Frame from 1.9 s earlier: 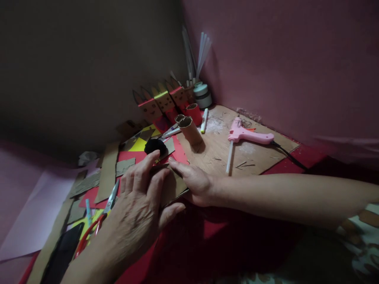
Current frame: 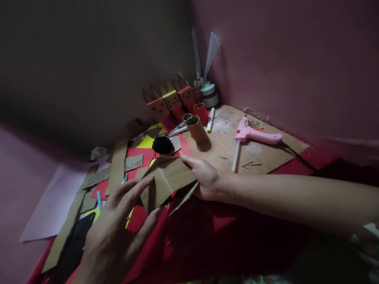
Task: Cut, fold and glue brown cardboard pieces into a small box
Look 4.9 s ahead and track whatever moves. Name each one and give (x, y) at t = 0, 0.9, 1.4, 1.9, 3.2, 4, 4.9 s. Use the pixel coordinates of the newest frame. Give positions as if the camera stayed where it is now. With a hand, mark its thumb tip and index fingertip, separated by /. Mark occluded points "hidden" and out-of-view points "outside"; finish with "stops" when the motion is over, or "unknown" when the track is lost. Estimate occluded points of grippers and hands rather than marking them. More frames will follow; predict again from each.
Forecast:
left hand: (153, 204)/(152, 178) (154, 206)/(153, 178) (155, 209)/(154, 179) (152, 211)/(154, 181) (155, 205)/(156, 180) (165, 203)/(161, 177) (177, 207)/(161, 175)

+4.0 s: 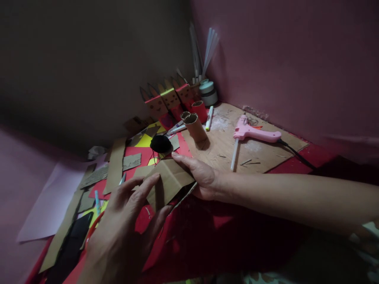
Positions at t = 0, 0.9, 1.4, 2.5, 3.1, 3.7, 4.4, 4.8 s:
small folded brown cardboard box: (171, 181) (173, 180) (174, 178) (179, 174) (180, 172) (180, 173) (177, 175) (175, 178)
left hand: (162, 203)/(158, 176) (175, 206)/(158, 175) (176, 202)/(158, 172) (175, 188)/(168, 161) (180, 185)/(170, 159) (184, 183)/(172, 159) (181, 194)/(156, 161) (181, 197)/(151, 164)
right hand: (170, 154)/(157, 166) (171, 153)/(158, 165) (172, 152)/(160, 163) (172, 155)/(169, 162) (175, 155)/(170, 162) (178, 151)/(171, 159) (180, 150)/(161, 151) (180, 150)/(160, 150)

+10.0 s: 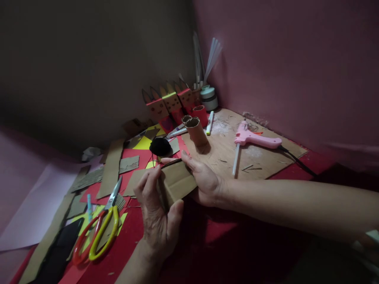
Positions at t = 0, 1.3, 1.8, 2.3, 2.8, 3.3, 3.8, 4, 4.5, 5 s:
left hand: (180, 197)/(160, 167) (177, 197)/(158, 167) (176, 198)/(159, 167) (176, 198)/(159, 167) (176, 197)/(159, 167) (177, 197)/(161, 166) (179, 194)/(169, 166) (179, 195)/(161, 166) (179, 196)/(152, 166) (180, 194)/(158, 162)
right hand: (181, 150)/(162, 159) (178, 151)/(159, 160) (178, 151)/(160, 161) (179, 152)/(160, 160) (179, 153)/(160, 159) (175, 154)/(159, 163) (178, 151)/(166, 167) (175, 153)/(164, 169) (177, 150)/(166, 166) (180, 151)/(161, 157)

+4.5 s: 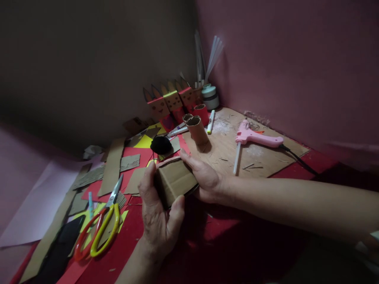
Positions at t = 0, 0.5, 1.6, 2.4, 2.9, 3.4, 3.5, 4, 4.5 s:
left hand: (180, 194)/(153, 164) (181, 192)/(159, 160) (180, 191)/(157, 160) (180, 192)/(159, 161) stops
right hand: (178, 148)/(166, 164) (180, 149)/(162, 155) (176, 153)/(168, 166) (180, 150)/(166, 165) (180, 149)/(164, 163) (177, 150)/(163, 165) (175, 151)/(163, 166) (173, 153)/(163, 167) (174, 150)/(163, 166)

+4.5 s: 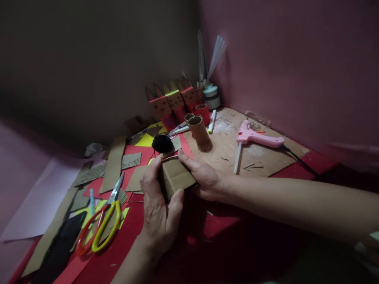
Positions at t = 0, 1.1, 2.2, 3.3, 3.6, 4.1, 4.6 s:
left hand: (180, 188)/(162, 157) (180, 182)/(168, 153) (175, 179)/(167, 153) (177, 180)/(163, 153) (178, 180)/(180, 161) (189, 184)/(180, 160) (189, 182)/(178, 159)
right hand: (176, 149)/(165, 164) (183, 141)/(165, 151) (179, 147)/(166, 157) (177, 149)/(165, 159) (179, 152)/(165, 158) stops

